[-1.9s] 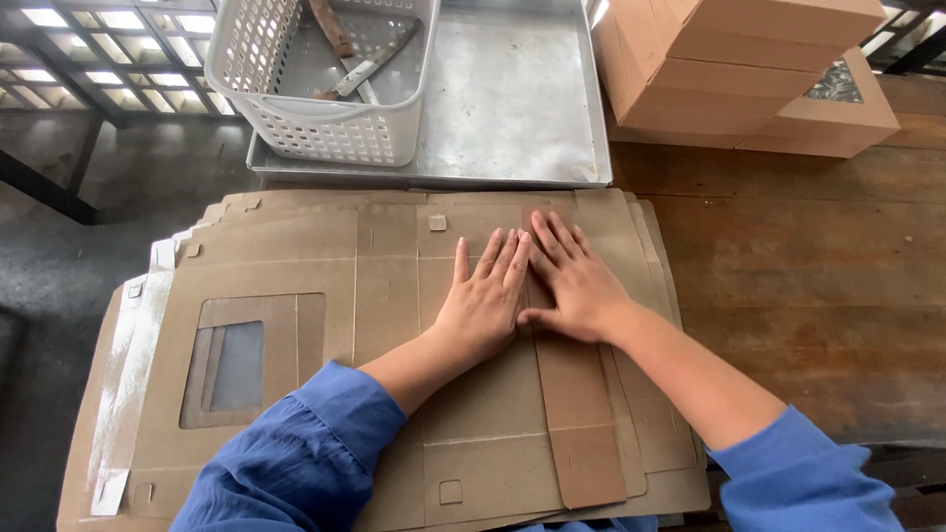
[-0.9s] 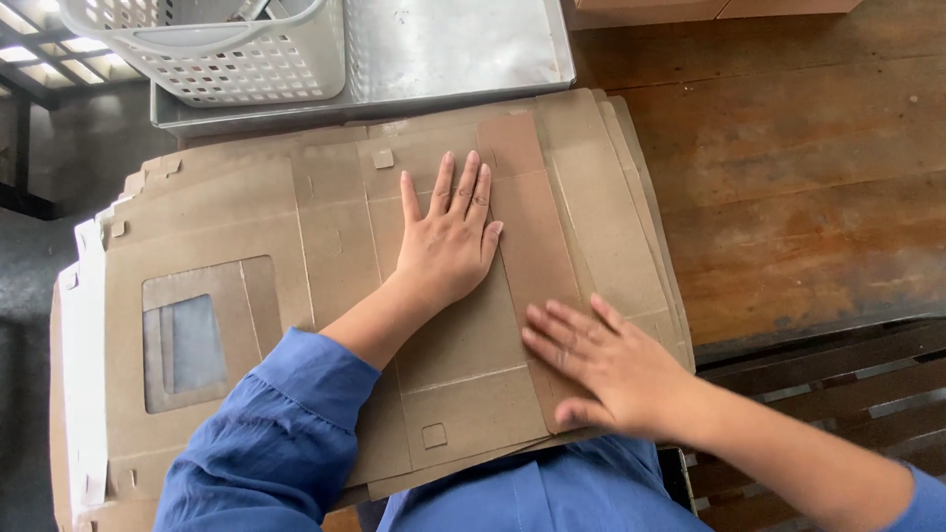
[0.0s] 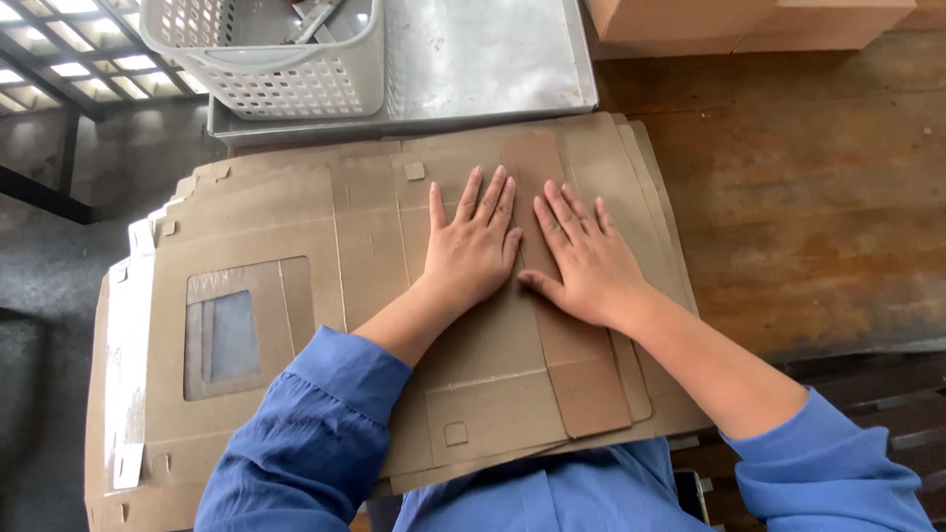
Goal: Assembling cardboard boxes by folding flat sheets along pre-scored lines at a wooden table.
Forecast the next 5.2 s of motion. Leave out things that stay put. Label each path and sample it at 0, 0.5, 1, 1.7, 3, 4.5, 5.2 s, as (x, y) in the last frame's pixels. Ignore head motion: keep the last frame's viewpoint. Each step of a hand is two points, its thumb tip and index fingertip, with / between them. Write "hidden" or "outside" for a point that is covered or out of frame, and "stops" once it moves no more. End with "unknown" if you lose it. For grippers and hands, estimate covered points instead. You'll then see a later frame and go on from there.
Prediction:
left hand: (519, 232)/(510, 184) (520, 235)/(508, 184) (515, 239)/(512, 190) (510, 233)/(510, 188) (553, 272)/(513, 183) stops
right hand: (517, 279)/(535, 204) (594, 502)/(580, 407) (519, 276)/(518, 214) (509, 258)/(514, 188) (496, 200)/(493, 148) (507, 229)/(495, 164) (545, 400)/(546, 320)

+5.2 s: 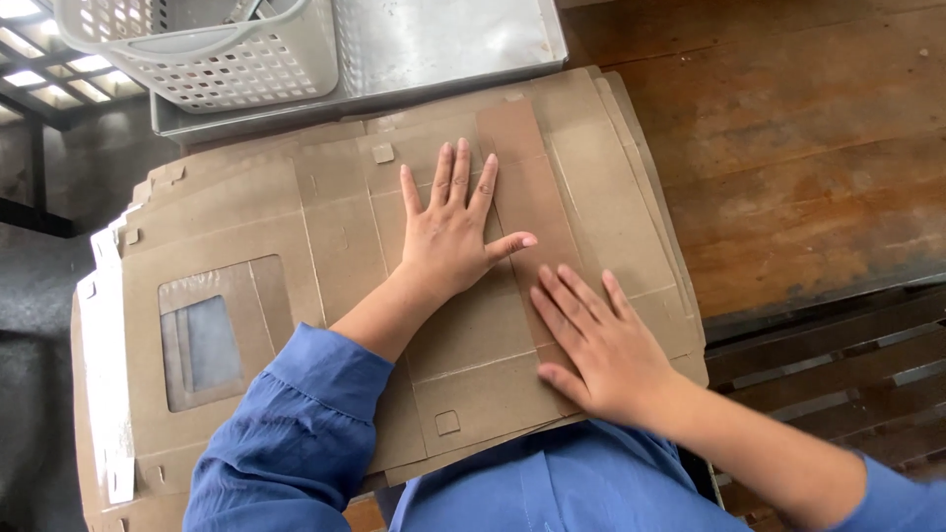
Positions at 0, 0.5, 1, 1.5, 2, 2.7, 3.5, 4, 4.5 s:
left hand: (534, 240)/(492, 161) (535, 246)/(484, 157) (535, 250)/(485, 156) (533, 254)/(482, 154) (531, 253)/(499, 170) (529, 249)/(501, 172) (533, 248)/(499, 172) (539, 255)/(515, 181) (540, 256)/(516, 181)
right hand: (537, 374)/(530, 294) (512, 302)/(515, 215) (490, 199)/(483, 124) (494, 191)/(462, 135) (554, 165)/(512, 79) (588, 126)/(564, 97) (508, 225)/(506, 135) (535, 243)/(552, 163) (507, 204)/(513, 131)

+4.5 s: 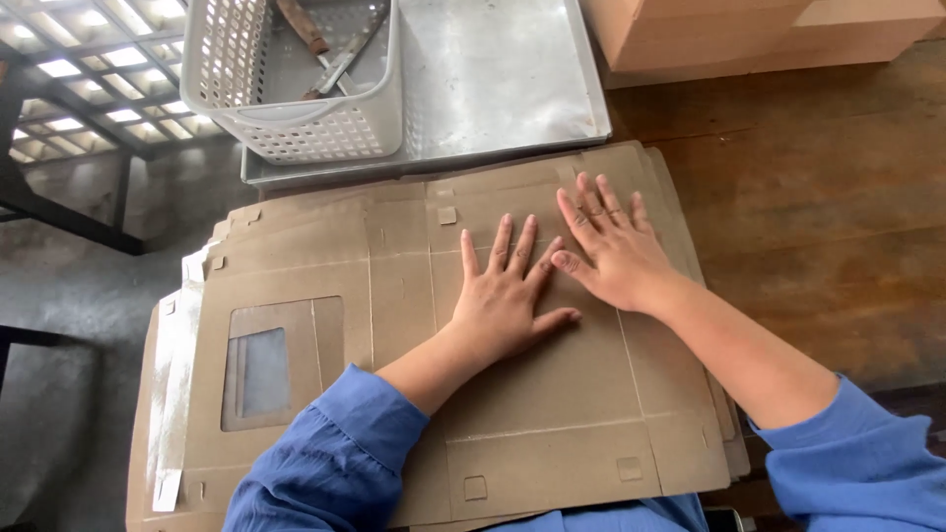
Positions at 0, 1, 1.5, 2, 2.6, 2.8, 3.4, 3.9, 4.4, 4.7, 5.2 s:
right hand: (549, 263)/(558, 195) (600, 354)/(618, 272) (576, 235)/(604, 169) (596, 328)/(621, 245) (586, 280)/(599, 210) (592, 251)/(600, 193) (609, 360)/(638, 277) (572, 250)/(583, 189) (586, 290)/(609, 217) (604, 328)/(612, 257) (601, 293)/(622, 223)

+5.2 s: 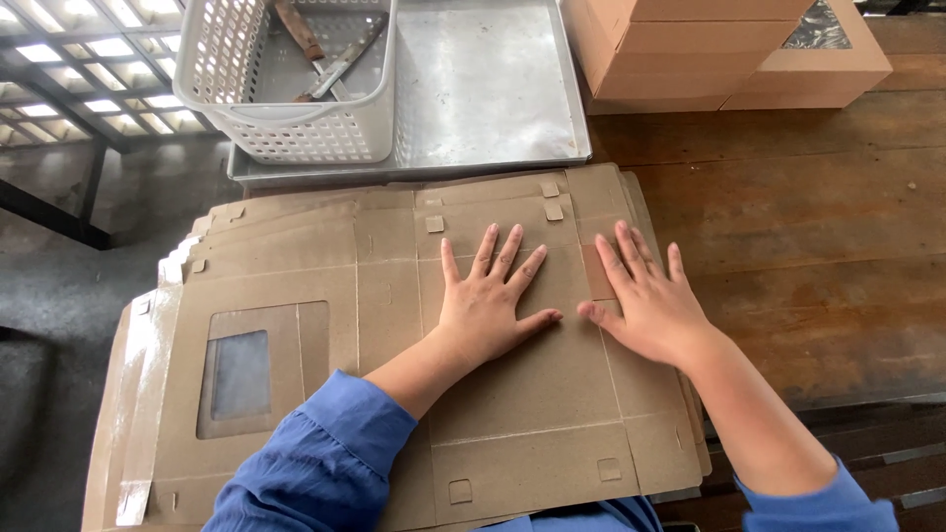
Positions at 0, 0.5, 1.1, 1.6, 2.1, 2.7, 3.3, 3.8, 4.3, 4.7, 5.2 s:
flat brown cardboard box blank with window: (393, 353) (391, 353) (390, 354) (390, 355) (390, 353) (392, 356) (394, 352) (395, 353) (393, 351) (394, 354) (361, 364)
left hand: (558, 314)/(542, 250) (561, 319)/(543, 249) (561, 320)/(542, 250) (586, 329)/(591, 224) (589, 334)/(610, 248) (602, 323)/(612, 251) (598, 323)/(608, 251) (585, 317)/(606, 251) (604, 324)/(610, 246) (604, 325)/(610, 246) (573, 329)/(580, 250)
right hand: (575, 308)/(597, 242) (594, 486)/(621, 364) (659, 521)/(630, 413) (666, 497)/(639, 428) (600, 389)/(610, 338) (579, 402)/(579, 314) (566, 400)/(562, 296) (553, 366)/(556, 278) (609, 387)/(630, 326) (637, 351)/(667, 298) (541, 481)/(539, 376)

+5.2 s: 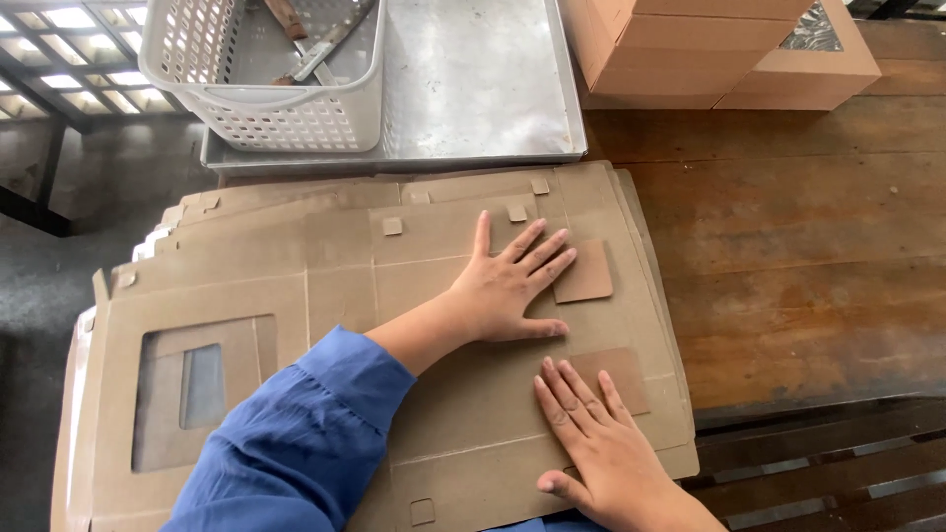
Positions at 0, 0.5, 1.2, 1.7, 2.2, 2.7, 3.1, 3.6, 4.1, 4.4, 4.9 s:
left hand: (568, 332)/(576, 250) (555, 325)/(560, 247) (555, 320)/(559, 245) (576, 319)/(557, 238) (532, 249)/(543, 229) (555, 241)/(541, 237) (540, 231)/(543, 221) (513, 222)/(542, 168) (518, 218)/(548, 187) (524, 213)/(547, 189) (492, 211)/(499, 199)
right hand: (534, 488)/(534, 380) (563, 457)/(594, 359) (545, 418)/(563, 332) (524, 485)/(550, 372) (553, 388)/(578, 309) (504, 416)/(518, 327) (557, 372)/(577, 301) (517, 413)/(527, 329) (537, 408)/(551, 327) (562, 370)/(576, 328) (683, 336)/(657, 337)

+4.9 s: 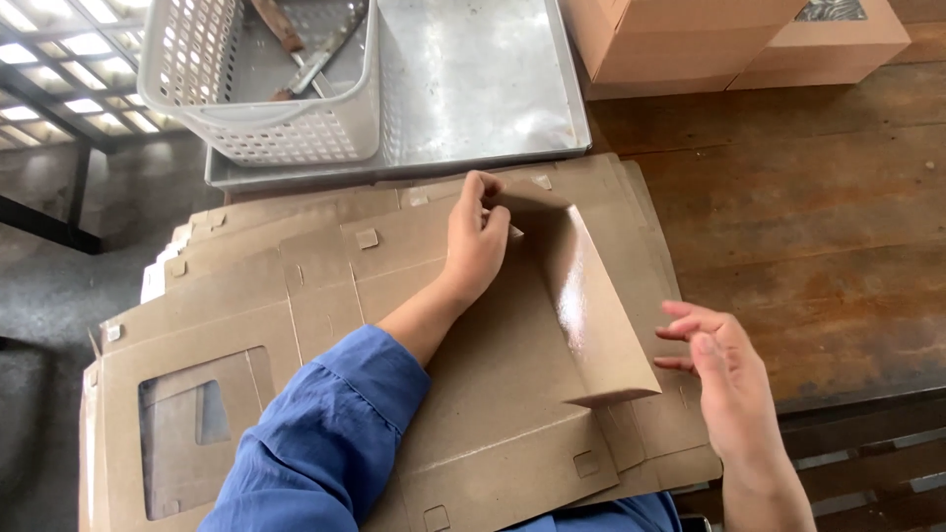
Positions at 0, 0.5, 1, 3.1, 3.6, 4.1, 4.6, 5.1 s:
left hand: (495, 211)/(502, 198) (496, 208)/(497, 161) (505, 206)/(493, 150) (508, 207)/(479, 174) (497, 203)/(482, 179) (494, 199)/(481, 177) (517, 184)/(512, 154) (549, 231)/(533, 168)
right hand: (698, 335)/(671, 336) (646, 464)/(618, 353) (586, 527)/(541, 395) unknown

